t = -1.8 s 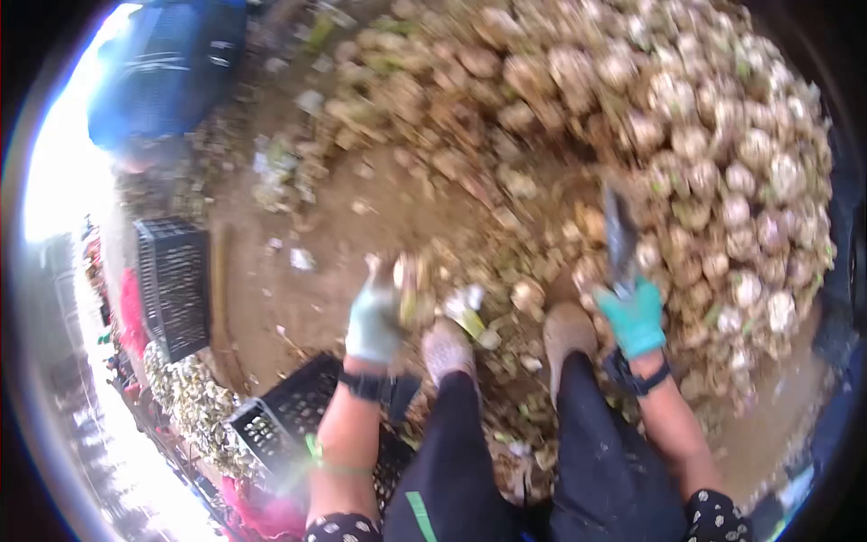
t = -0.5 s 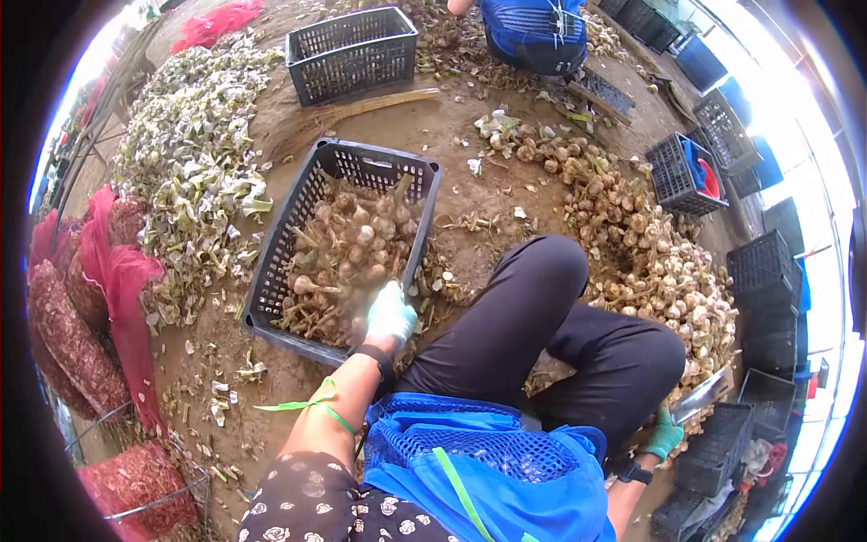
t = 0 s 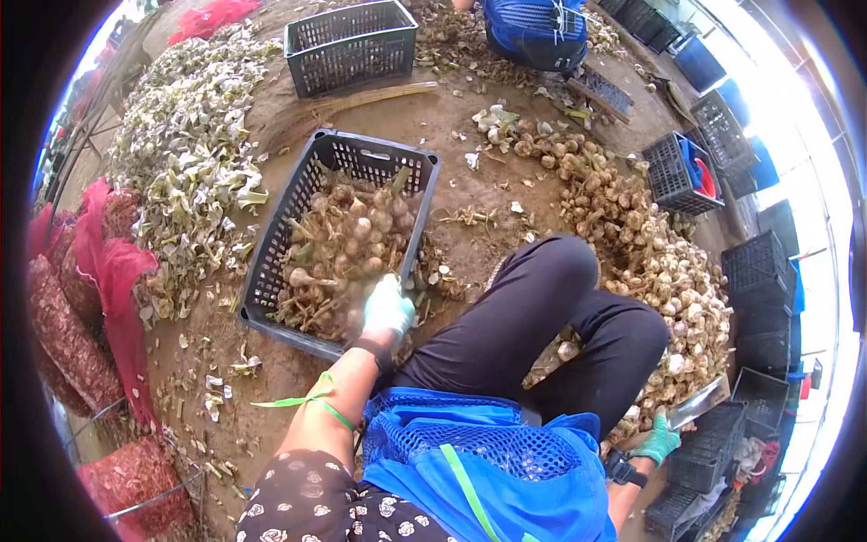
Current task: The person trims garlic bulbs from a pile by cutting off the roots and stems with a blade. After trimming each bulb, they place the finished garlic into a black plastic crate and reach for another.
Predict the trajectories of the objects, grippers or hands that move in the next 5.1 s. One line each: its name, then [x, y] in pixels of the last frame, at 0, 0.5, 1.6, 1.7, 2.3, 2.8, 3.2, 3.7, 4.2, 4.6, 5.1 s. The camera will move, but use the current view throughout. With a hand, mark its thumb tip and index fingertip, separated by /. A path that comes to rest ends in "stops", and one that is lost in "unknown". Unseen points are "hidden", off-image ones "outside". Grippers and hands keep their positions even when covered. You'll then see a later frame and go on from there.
steel cleaver: [696, 404] [676, 408] [686, 404] [690, 401] [642, 224] [621, 225] [640, 225] [585, 226] [636, 260] [623, 247] [586, 223]
black plastic crate of garlic: [343, 244] [350, 242] [340, 224] stops
garlic bulb: hidden hidden [387, 220] [383, 227] [648, 212] [624, 228] [605, 229] hidden hidden hidden hidden
garlic bulb: hidden hidden hidden hidden hidden hidden hidden hidden hidden [590, 231] [602, 220]
left hand: [403, 298]/[397, 289] [414, 294]/[402, 282] [399, 227]/[402, 209] [395, 236]/[397, 219] [655, 227]/[651, 209] [630, 238]/[628, 223] [604, 223]/[592, 205] [587, 214]/[587, 214] [608, 233]/[614, 228] [586, 234]/[588, 223] [606, 218]/[597, 215]
right hand: [661, 407]/[663, 411] [643, 412]/[644, 413] [656, 407]/[655, 411] [657, 404]/[657, 408] [664, 252]/[669, 240] [623, 246]/[623, 245] [618, 228]/[615, 232] [597, 242]/[597, 236] [619, 255]/[618, 261] [616, 251]/[616, 259] [604, 251]/[606, 237]

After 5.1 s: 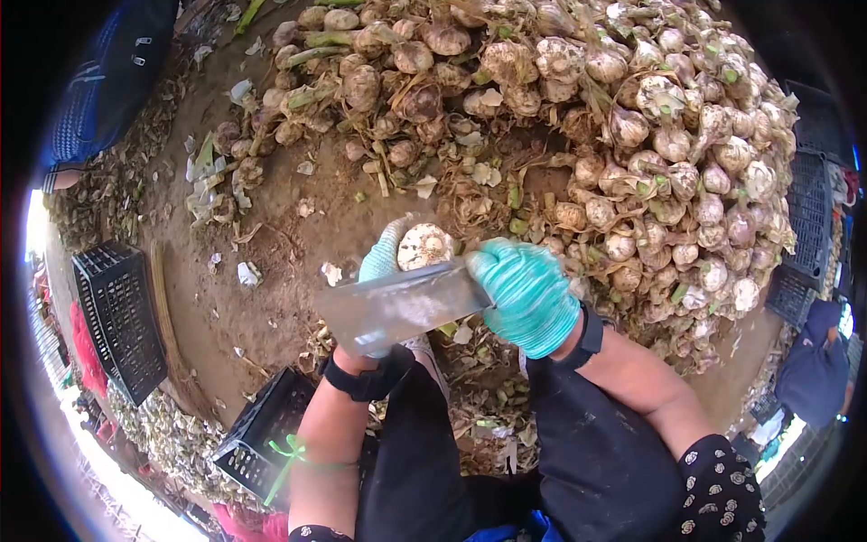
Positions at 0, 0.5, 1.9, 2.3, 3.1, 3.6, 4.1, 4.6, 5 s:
steel cleaver: [404, 305] [470, 192] [556, 167] [555, 166] [583, 183] [587, 190] [613, 190] [632, 203] [643, 223]
garlic bulb: [425, 249] [455, 330] hidden hidden hidden hidden hidden hidden hidden
bunch of dry garlic scraps: hidden hidden [369, 140] [389, 155] [425, 237] [210, 500] hidden hidden hidden
left hand: [421, 277]/[413, 220] [416, 262]/[439, 257] [400, 155]/[326, 139] [436, 201]/[399, 181] [445, 262]/[439, 224] [223, 489]/[207, 484] [458, 237]/[463, 184] [492, 422]/[499, 389] [414, 270]/[368, 249]
right hand: [494, 293]/[475, 262] [495, 240]/[498, 231] [524, 226]/[530, 220] [525, 225]/[531, 220] [549, 243]/[552, 236] [549, 249]/[553, 245] [566, 248]/[570, 242] [586, 257]/[585, 248] [597, 273]/[597, 268]

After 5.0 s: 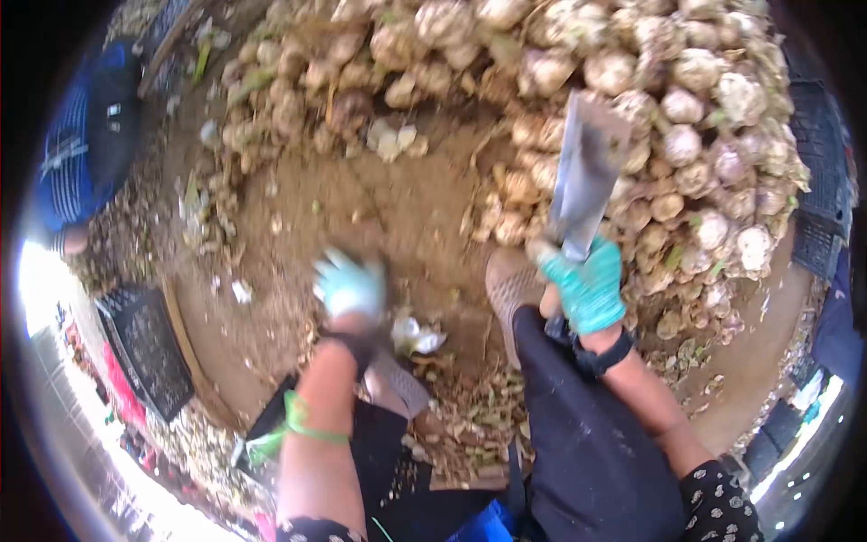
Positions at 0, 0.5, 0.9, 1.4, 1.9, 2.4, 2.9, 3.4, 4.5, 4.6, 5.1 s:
steel cleaver: [589, 176] [575, 176] [549, 156] [563, 129] [614, 120] [618, 102] [628, 98] [617, 100] [664, 96] [664, 98] [642, 72]
garlic bulb with long green stalk: hidden hidden hidden [432, 227] [455, 270] stops
garlic bulb with thick dry stalk: hidden hidden hidden hidden hidden hidden hidden hidden [390, 41] [377, 31] [356, 91]
left hand: [372, 268]/[329, 254] [453, 195]/[433, 120] outside [384, 127]/[387, 96] [406, 34]/outside [368, 148]/[374, 120] [434, 96]/[420, 63] [394, 167]/[376, 164] [403, 121]/[397, 99] [382, 129]/[378, 104] [434, 127]/[416, 107]
right hand: [537, 245]/[542, 240] [528, 243]/[537, 240] [505, 213]/[517, 203] [508, 190]/[511, 186] [536, 182]/[540, 172] [526, 180]/[528, 180] [528, 185]/[535, 188] [525, 190]/[532, 182] [564, 173]/[567, 167] [559, 177]/[564, 170] [542, 164]/[547, 151]

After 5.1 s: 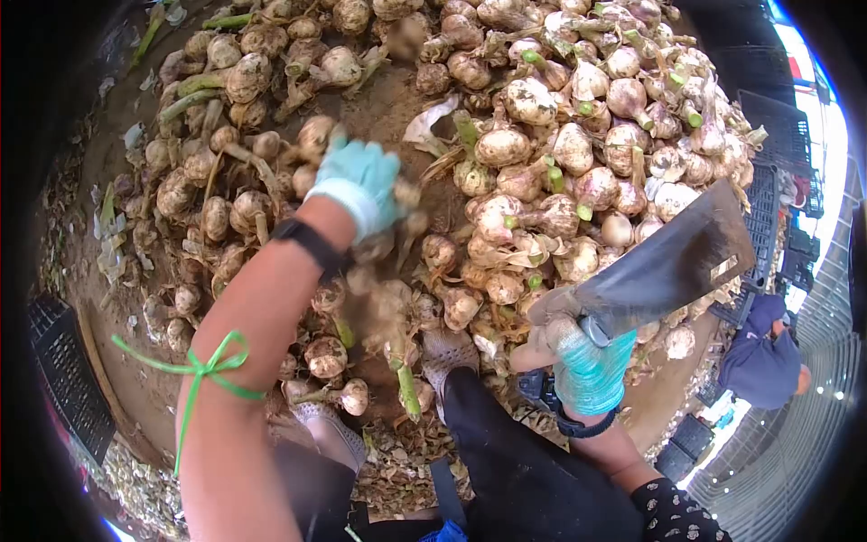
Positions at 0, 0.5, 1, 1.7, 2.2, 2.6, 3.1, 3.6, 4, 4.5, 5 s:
steel cleaver: [665, 264] [672, 301] [669, 271] [671, 268] [659, 279] [674, 271] [677, 268] [671, 273] [674, 282] [684, 280] [682, 273]
garlic bulb with long green stalk: [402, 352] [402, 352] [402, 352] [402, 352] [402, 352] [402, 352] [402, 352] [402, 352] [402, 352] [387, 397] hidden
left hand: [401, 203]/[382, 171] [338, 298]/[337, 251] [426, 130]/[424, 117] [480, 155]/[466, 150] [320, 249]/[340, 226] [319, 239]/[322, 223] [491, 154]/[478, 125] [387, 274]/[375, 260] [410, 309]/[397, 261] [400, 387]/[406, 354] [447, 344]/[423, 304]
right hand: [549, 328]/[550, 306] [575, 353]/[571, 338] [570, 330]/[567, 321] [572, 324]/[569, 312] [568, 337]/[561, 324] [584, 327]/[580, 314] [583, 318]/[578, 307] [580, 327]/[576, 313] [587, 331]/[581, 318] [595, 327]/[588, 317] [605, 318]/[600, 308]

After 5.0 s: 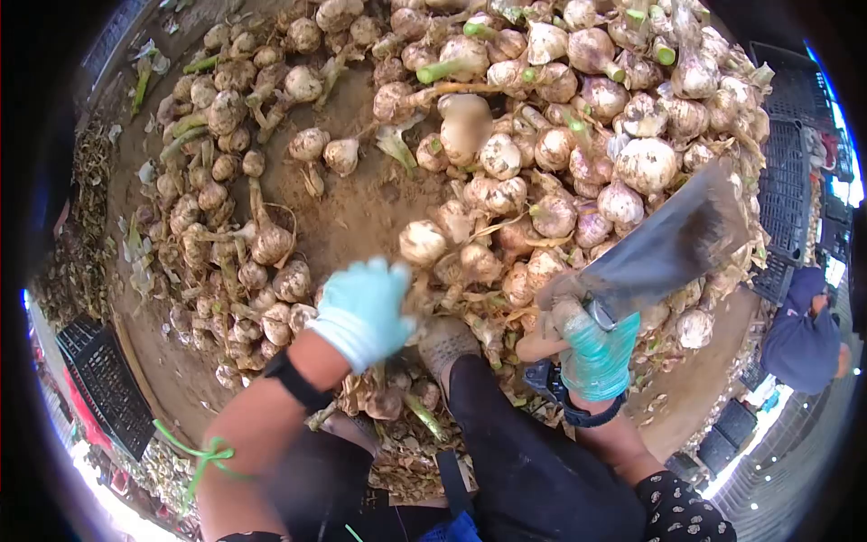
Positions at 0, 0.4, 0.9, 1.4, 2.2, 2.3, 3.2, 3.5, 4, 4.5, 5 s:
steel cleaver: [665, 247] [682, 231] [630, 237] [622, 161] [557, 178] [566, 178] [596, 158] [593, 159] [629, 143] [597, 155] [593, 154]
garlic bulb with thick green stem: [463, 58] [463, 58] [463, 58] [463, 58] [463, 58] [463, 58] [415, 43] stops
left hand: [416, 333]/[396, 295] [435, 217]/[439, 181] [392, 106]/[400, 63] [418, 38]/outside [275, 206]/[282, 171] [266, 176]/[284, 137] [319, 49]/[341, 23] outside [255, 134]/[260, 122] outside [353, 23]/[362, 10]
right hand: [563, 305]/[561, 293] [577, 286]/[573, 274] [526, 302]/[527, 288] [502, 229]/[502, 220] [442, 273]/[444, 262] [453, 265]/[457, 248] [481, 233]/[486, 215] [492, 224]/[486, 212] [533, 186]/[529, 184] [526, 198]/[525, 194] [518, 191]/[520, 189]

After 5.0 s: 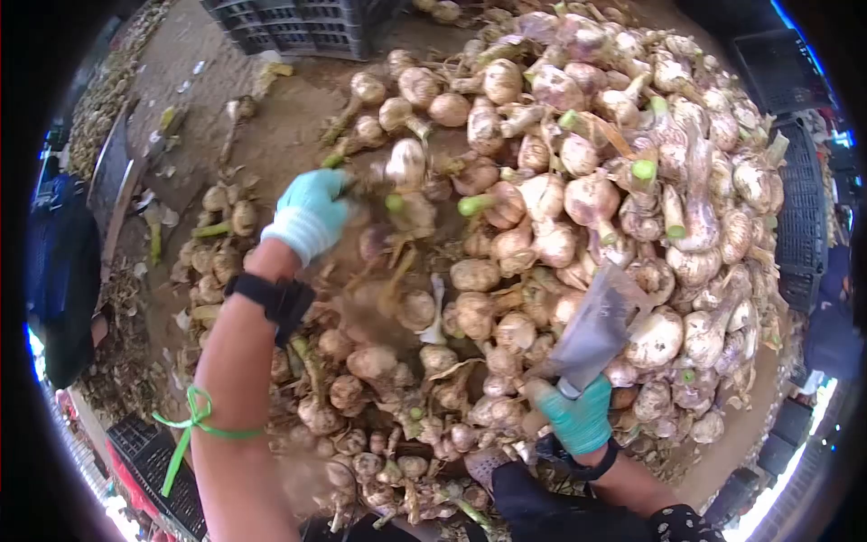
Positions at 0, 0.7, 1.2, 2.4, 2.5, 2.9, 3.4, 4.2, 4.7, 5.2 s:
garlic bulb with thick green stem: [413, 214] [413, 214] [413, 214] hidden hidden [416, 236] [410, 246] [410, 246] [410, 246] [364, 245]
large garlic bulb: hidden hidden hidden hidden hidden [448, 203] [363, 231] [335, 247] hidden hidden
left hand: [345, 204]/[349, 181] [466, 180]/[442, 149] [380, 137]/[392, 150] [474, 224]/[444, 197] [486, 209]/[444, 193] [411, 167]/[410, 178] [326, 174]/[362, 187] [314, 220]/[345, 215] [425, 296]/[445, 283] [419, 271]/[424, 268]

